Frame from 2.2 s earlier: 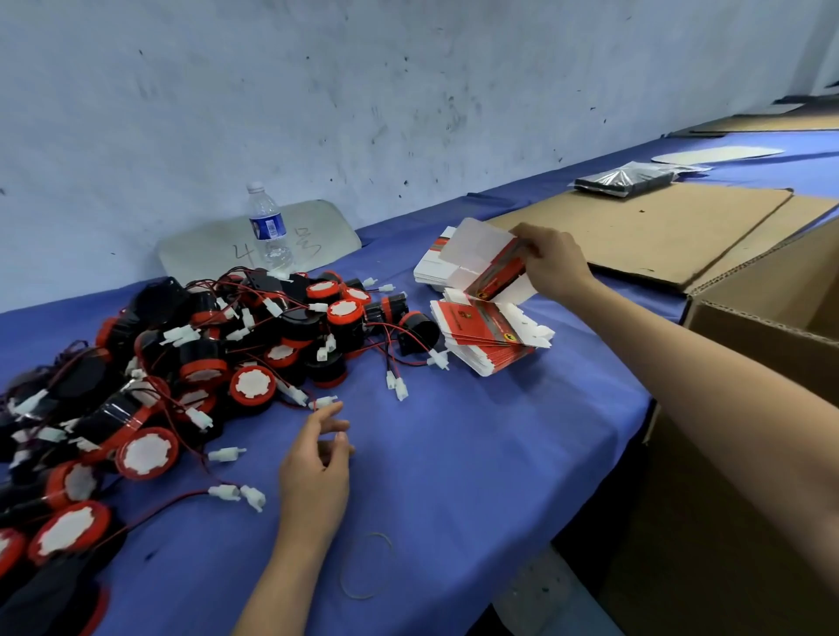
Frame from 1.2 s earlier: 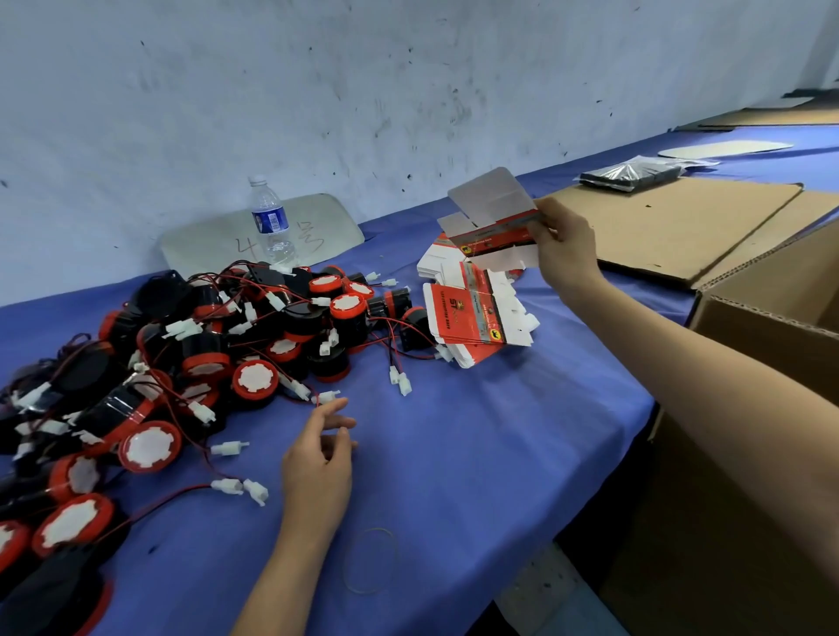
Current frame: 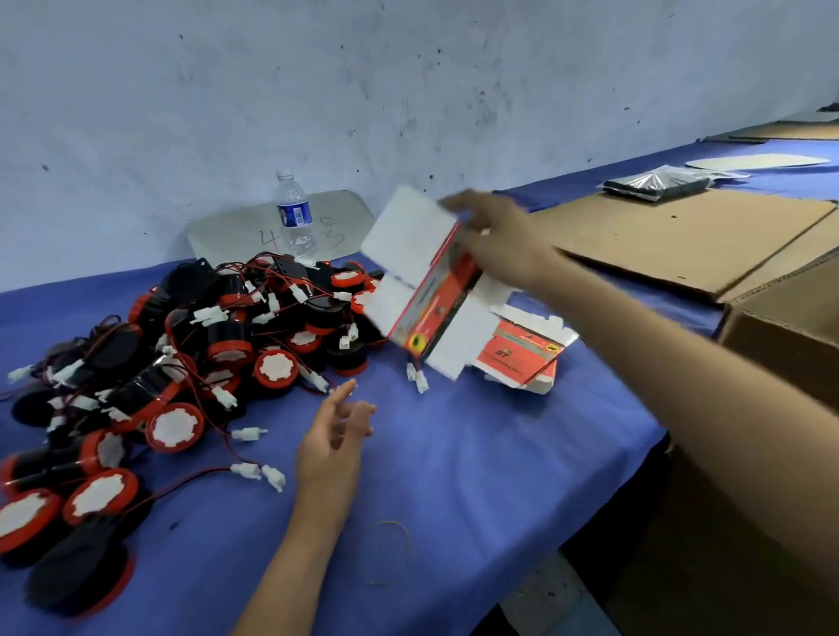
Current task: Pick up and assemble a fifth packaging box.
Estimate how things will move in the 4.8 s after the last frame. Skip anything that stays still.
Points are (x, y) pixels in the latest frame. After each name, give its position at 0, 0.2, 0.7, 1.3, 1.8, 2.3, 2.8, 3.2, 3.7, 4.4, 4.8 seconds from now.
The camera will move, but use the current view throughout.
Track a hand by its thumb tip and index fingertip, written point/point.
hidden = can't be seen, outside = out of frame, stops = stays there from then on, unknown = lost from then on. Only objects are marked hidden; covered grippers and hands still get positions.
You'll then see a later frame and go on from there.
red and white packaging box: (433, 288) (386, 382) (338, 411) (415, 405) (376, 391) (362, 397) (355, 397) (350, 401) (342, 403) (342, 412) (355, 417)
left hand: (364, 400)/(359, 382) (344, 405)/(359, 396) (345, 400)/(310, 393) (420, 437)/(378, 364) (346, 404)/(313, 357) (338, 408)/(319, 366) (327, 417)/(322, 382) (318, 425)/(336, 400) (313, 423)/(334, 407) (318, 413)/(318, 392) (328, 401)/(282, 356)
right hand: (464, 237)/(434, 216) (418, 341)/(393, 314) (340, 373)/(321, 411) (398, 349)/(400, 384) (438, 323)/(380, 343) (405, 365)/(386, 333) (392, 374)/(383, 337) (379, 382)/(372, 345) (375, 389)/(374, 355) (362, 400)/(367, 355) (377, 389)/(363, 369)

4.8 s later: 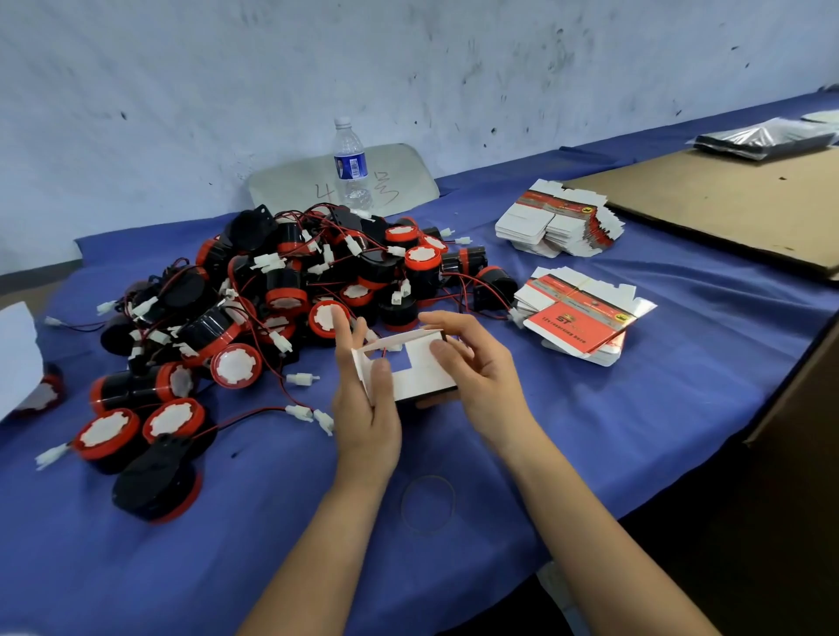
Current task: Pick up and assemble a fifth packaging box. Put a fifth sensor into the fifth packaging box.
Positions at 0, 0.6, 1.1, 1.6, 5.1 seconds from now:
red and white packaging box: (409, 370) (430, 349) (429, 349) (427, 354) (436, 372)
black and red wired sensor: (156, 483) (156, 483) (156, 483) (156, 483) (403, 194)
left hand: (382, 351)/(339, 302) (422, 365)/(411, 325) (416, 366)/(415, 339) (419, 366)/(393, 328) (444, 392)/(410, 337)
right hand: (433, 344)/(419, 322) (457, 331)/(453, 320) (457, 331)/(454, 317) (440, 343)/(441, 324) (396, 242)/(384, 258)

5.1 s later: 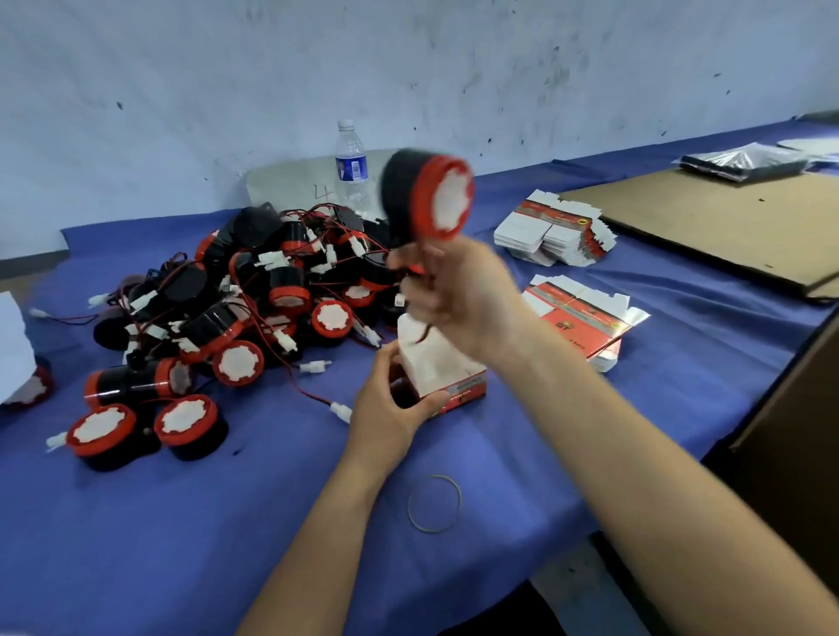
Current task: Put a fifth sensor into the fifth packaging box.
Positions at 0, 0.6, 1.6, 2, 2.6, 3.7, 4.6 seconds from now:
red and white packaging box: (440, 372) (441, 367) (435, 359) (437, 359) (435, 359) (427, 361) (427, 357)
black and red wired sensor: (426, 197) (447, 360) (427, 369) stops
left hand: (448, 392)/(416, 338) (447, 394)/(421, 350) (440, 379)/(436, 359) (448, 387)/(419, 325) (448, 386)/(412, 321) stops
right hand: (411, 243)/(402, 259) (464, 316)/(449, 314) (479, 281)/(510, 229) (457, 292)/(456, 252) (464, 309)/(456, 305) (462, 331)/(454, 288) (461, 331)/(465, 335)

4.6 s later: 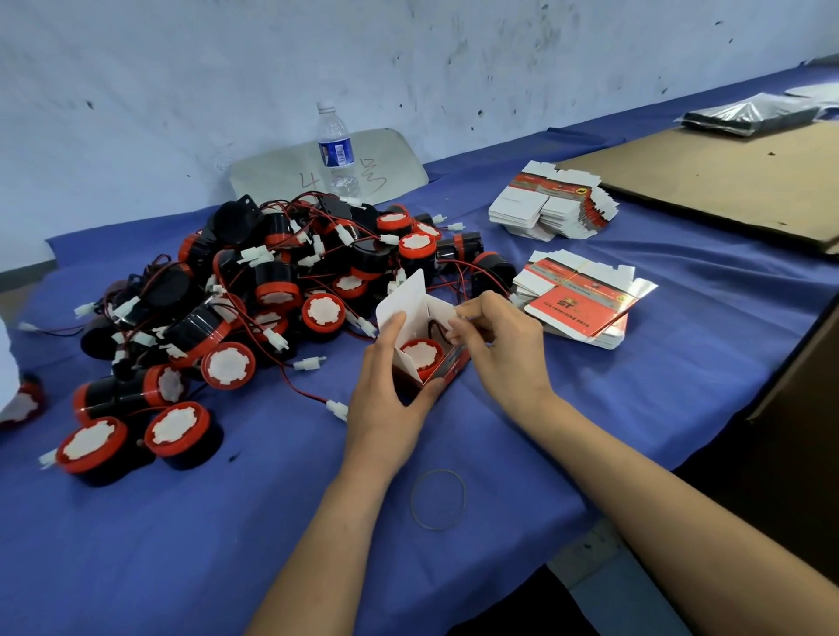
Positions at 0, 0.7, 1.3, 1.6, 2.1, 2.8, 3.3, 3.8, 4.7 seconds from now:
red and white packaging box: (423, 348) (421, 349) (420, 345) (422, 348) (418, 346) (447, 370) (430, 375) (422, 369) (461, 378)
left hand: (439, 380)/(403, 315) (446, 376)/(408, 315) (430, 374)/(390, 305) (424, 370)/(394, 312) (401, 372)/(412, 342) (461, 387)/(453, 361) (425, 375)/(406, 362) (397, 371)/(405, 363) (478, 407)/(443, 364)
right hand: (457, 317)/(462, 321) (445, 331)/(453, 337) (430, 359)/(453, 361) (440, 345)/(442, 309) (441, 359)/(434, 359) (414, 310)/(405, 327) (425, 361)/(408, 341) (425, 376)/(401, 341) (451, 394)/(463, 354)

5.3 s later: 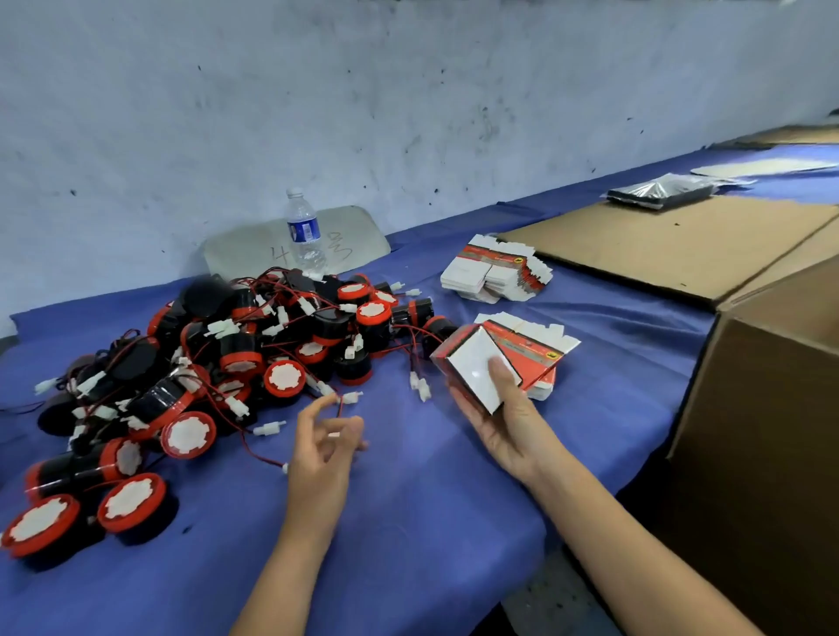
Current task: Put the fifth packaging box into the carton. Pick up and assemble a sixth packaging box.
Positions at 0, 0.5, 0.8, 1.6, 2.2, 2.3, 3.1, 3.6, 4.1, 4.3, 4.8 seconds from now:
red and white packaging box: (477, 367) (838, 270) outside hidden hidden hidden hidden hidden hidden hidden hidden
red and white packaging box: (531, 348) (531, 348) (531, 348) (513, 354) (520, 312) (524, 304) (508, 298) (492, 291) (493, 281) (497, 284) (544, 304)
banded stack of flat box blanks: (534, 363) (534, 363) (534, 363) (534, 363) (534, 363) (534, 363) (505, 375) (487, 365) (488, 361) (491, 365) (486, 369)
left hand: (364, 414)/(344, 395) (345, 413)/(355, 398) (348, 414)/(359, 400) (347, 416)/(363, 403) (349, 414)/(366, 407) (351, 414)/(368, 406) (353, 415)/(369, 410) (379, 423)/(396, 411) (528, 398)/(501, 353) (527, 397)/(499, 351) (513, 371)/(495, 356)
right hand: (493, 356)/(471, 348) outside/(776, 211) outside/(773, 238) (545, 360)/(510, 339) (552, 295)/(522, 276) (550, 285)/(524, 263) (525, 261)/(513, 256) (525, 263)/(510, 255) (531, 266)/(519, 257) (535, 267)/(521, 253) (545, 256)/(522, 247)

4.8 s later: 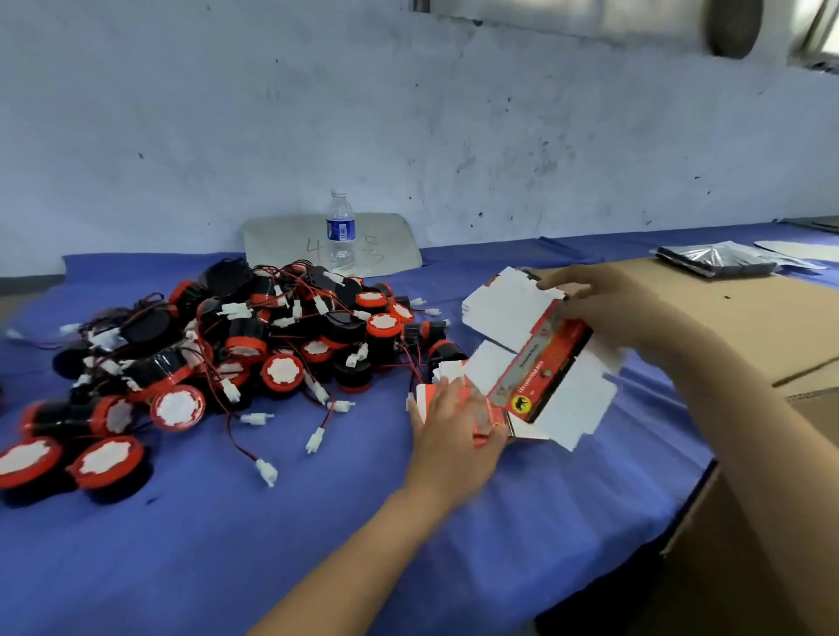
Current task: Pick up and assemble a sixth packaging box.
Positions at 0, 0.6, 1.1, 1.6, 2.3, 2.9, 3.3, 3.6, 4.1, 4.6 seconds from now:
red and white packaging box: (544, 361) (324, 379) (359, 367) (354, 391) (351, 395) (311, 401) (324, 415) (348, 422) (356, 427) (349, 419)
banded stack of flat box blanks: (475, 412) (476, 385) stops
left hand: (503, 420)/(489, 399) (292, 388)/(320, 382) (338, 394)/(291, 345) (359, 426)/(332, 364) (364, 420)/(324, 374) (300, 415)/(319, 379) (300, 407)/(338, 398) (329, 400)/(321, 354) (329, 405)/(346, 394) (334, 390)/(347, 384)
right hand: (559, 308)/(537, 294) (372, 348)/(367, 335) (390, 352)/(370, 366) (407, 353)/(363, 363) (383, 372)/(367, 365) (337, 401)/(344, 364) (323, 433)/(336, 369) (377, 389)/(372, 396) (374, 385)/(360, 396) (373, 379)/(383, 333)

